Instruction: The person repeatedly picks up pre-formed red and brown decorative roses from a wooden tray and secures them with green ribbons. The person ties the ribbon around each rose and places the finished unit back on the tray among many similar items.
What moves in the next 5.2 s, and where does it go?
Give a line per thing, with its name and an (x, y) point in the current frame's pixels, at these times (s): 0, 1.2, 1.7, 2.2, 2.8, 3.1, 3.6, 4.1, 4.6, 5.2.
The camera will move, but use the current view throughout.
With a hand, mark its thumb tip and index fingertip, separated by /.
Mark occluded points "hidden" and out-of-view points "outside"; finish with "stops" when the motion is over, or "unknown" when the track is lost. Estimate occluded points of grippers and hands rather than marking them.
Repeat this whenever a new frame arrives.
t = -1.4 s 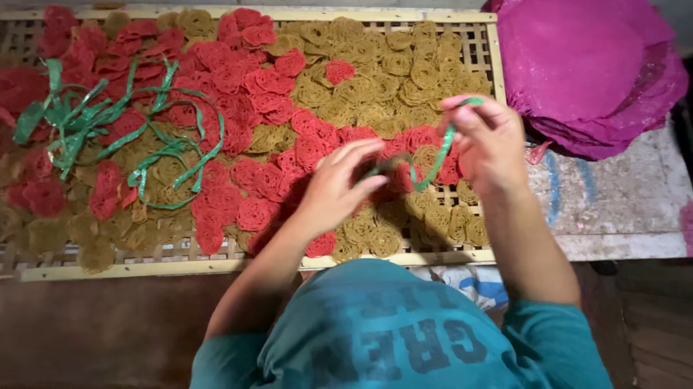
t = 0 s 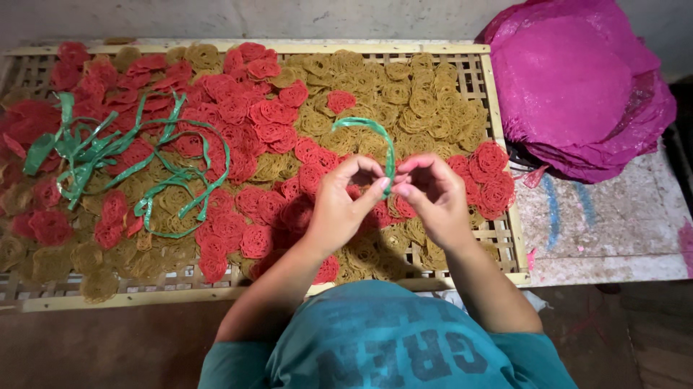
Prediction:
green plastic ribbon: (390, 157) (388, 179) (112, 128) (222, 101) (420, 215) (435, 203) (455, 186) (434, 185) (424, 199) (425, 201)
thin green plastic ribbon: hidden hidden (500, 124) (529, 156) (419, 127) stops
brown rose: hidden hidden hidden hidden hidden hidden (341, 137) (350, 166) (365, 215) (382, 230)
left hand: (386, 183)/(381, 179) (377, 175)/(375, 169) (16, 102)/(4, 95) (226, 127)/(233, 126) (381, 227)/(387, 234) (354, 141)/(353, 123) (327, 140)/(332, 125) (335, 176)/(342, 155) (358, 217)/(367, 205) (385, 226)/(387, 219)
right hand: (400, 186)/(404, 171) (403, 170)/(405, 156) (622, 102)/(639, 90) (448, 118)/(446, 104) (522, 143)/(514, 143) unknown

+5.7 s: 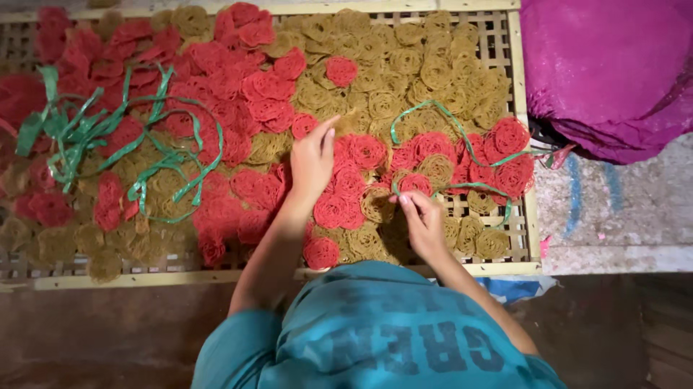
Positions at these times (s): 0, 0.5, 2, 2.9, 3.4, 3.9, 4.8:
green plastic ribbon: (460, 186) (452, 183) (449, 182) (450, 183) (448, 179) (454, 175) (449, 185)
brown rose: (346, 117) (376, 167) (379, 173) (376, 178) (385, 179) (406, 198) (388, 217)
left hand: (334, 133)/(336, 121) (361, 174)/(368, 158) (368, 182)/(373, 162) (365, 180)/(374, 165) (368, 187)/(380, 172) (410, 183)/(413, 175) (357, 181)/(364, 170)
right hand: (403, 195)/(394, 198) (388, 185)/(384, 190) (387, 184)/(389, 186) (387, 186)/(388, 188) (388, 186)/(389, 188) (421, 183)/(419, 194) (396, 194)/(394, 197)

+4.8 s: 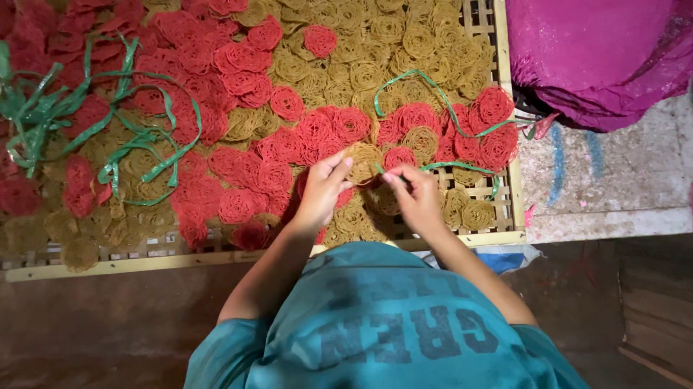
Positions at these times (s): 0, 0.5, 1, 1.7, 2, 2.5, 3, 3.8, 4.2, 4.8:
green plastic ribbon: (444, 164) (442, 164) (443, 163) (445, 163) (459, 165) (452, 165) (437, 165) (450, 166) (462, 169) (450, 174)
brown rose: (363, 163) (371, 160) (371, 158) (379, 157) (395, 178) (387, 193) hidden hidden hidden hidden
brown rose: hidden hidden hidden hidden hidden (367, 222) (357, 173) (388, 193) (383, 200) (383, 200)
left hand: (349, 161)/(356, 149) (359, 164)/(366, 147) (359, 162)/(365, 143) (372, 169)/(379, 147) (384, 174)/(400, 158) (358, 229)/(373, 195) (343, 173)/(350, 157) (373, 188)/(386, 170) (386, 132)/(400, 106) (313, 104)/(311, 99)
right hand: (389, 175)/(387, 178) (381, 173)/(377, 179) (383, 169)/(378, 177) (384, 166)/(379, 173) (406, 172)/(407, 162) (412, 172)/(406, 174) (370, 189)/(374, 187) (404, 187)/(404, 173) (429, 172)/(418, 175) (385, 162)/(385, 167)

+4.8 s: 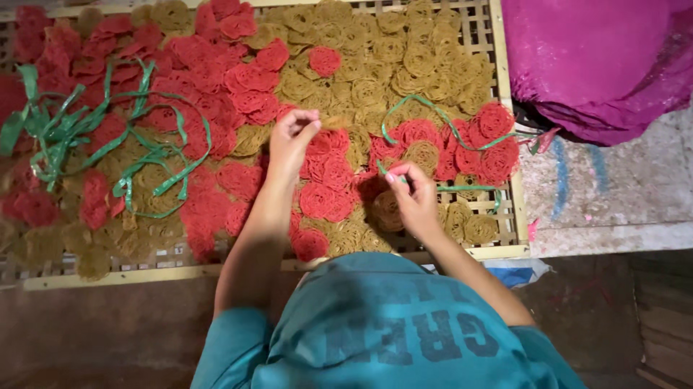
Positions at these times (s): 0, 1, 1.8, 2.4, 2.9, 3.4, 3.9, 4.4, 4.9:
green plastic ribbon: (453, 188) (448, 190) (449, 190) (449, 188) (449, 187) (449, 188) (455, 186) (454, 180) (469, 180)
brown rose: (335, 121) (364, 164) (368, 166) (381, 174) (373, 173) (378, 174) (389, 185) (394, 210) (394, 210)
left hand: (320, 122)/(319, 117) (352, 154)/(354, 149) (359, 158)/(363, 149) (373, 179)/(377, 165) (366, 176)/(367, 157) (371, 180)/(371, 161) (381, 185)/(389, 175) (402, 164)/(411, 156) (366, 85)/(372, 79)
right hand: (389, 177)/(390, 181) (378, 177)/(381, 178) (381, 179)/(386, 180) (384, 180)/(392, 179) (385, 184)/(389, 184) (383, 184)/(388, 183) (395, 188)/(399, 186) (414, 191)/(405, 195) (420, 171)/(412, 176)

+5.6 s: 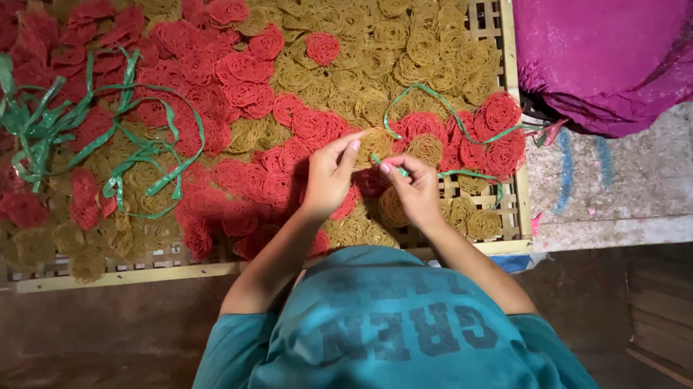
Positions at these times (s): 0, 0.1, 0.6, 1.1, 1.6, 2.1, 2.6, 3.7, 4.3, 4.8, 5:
green plastic ribbon: (453, 173) (453, 173) (453, 174) (451, 172) (451, 171) (449, 171) (457, 174) (462, 193) (459, 192) (450, 187) (448, 186)
brown rose: (372, 147) (375, 150) (379, 152) (383, 153) (389, 156) (395, 185) (403, 201) (387, 210) stops
brown rose: hidden hidden hidden hidden hidden hidden hidden (382, 65) (366, 105) (353, 156) (351, 162)
left hand: (357, 143)/(366, 132) (360, 146)/(369, 133) (362, 150)/(372, 135) (365, 153)/(374, 138) (369, 158)/(379, 143) (380, 188)/(390, 178) (410, 178)/(420, 173) (380, 78)/(390, 54) (341, 101)/(350, 83) (338, 163)/(344, 139) (338, 168)/(343, 143)
right hand: (384, 166)/(382, 167) (383, 167)/(381, 168) (386, 166)/(380, 170) (391, 163)/(385, 169) (388, 166)/(385, 169) (394, 192)/(391, 189) (422, 190)/(415, 167) (424, 173)/(412, 179) (425, 191)/(412, 206) (380, 177)/(373, 172) (380, 176)/(375, 169)

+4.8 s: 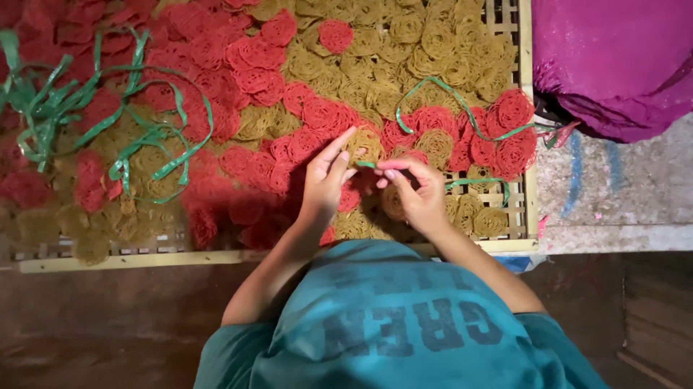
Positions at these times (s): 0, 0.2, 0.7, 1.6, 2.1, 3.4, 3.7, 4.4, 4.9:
brown rose: (363, 147) (361, 153) (368, 163) (390, 204) (390, 204) hidden hidden hidden hidden
red rose: hidden hidden hidden (326, 116) (350, 144) (383, 206) (382, 200) stops
red rose: hidden hidden hidden hidden hidden hidden (331, 143) (368, 154) (376, 162)
left hand: (346, 154)/(353, 131) (346, 159)/(351, 134) (354, 171)/(366, 151) (332, 128)/(324, 100) (330, 141)/(341, 137) (376, 180)/(392, 153) (324, 136)/(320, 106) (352, 159)/(357, 139) (359, 170)/(367, 153)
right hand: (388, 170)/(382, 164) (388, 168)/(383, 161) (386, 173)/(381, 167) (436, 177)/(433, 176) (380, 171)/(385, 170) (409, 188)/(399, 187) (420, 165)/(410, 172) (380, 170)/(383, 171) (379, 170)/(390, 175)

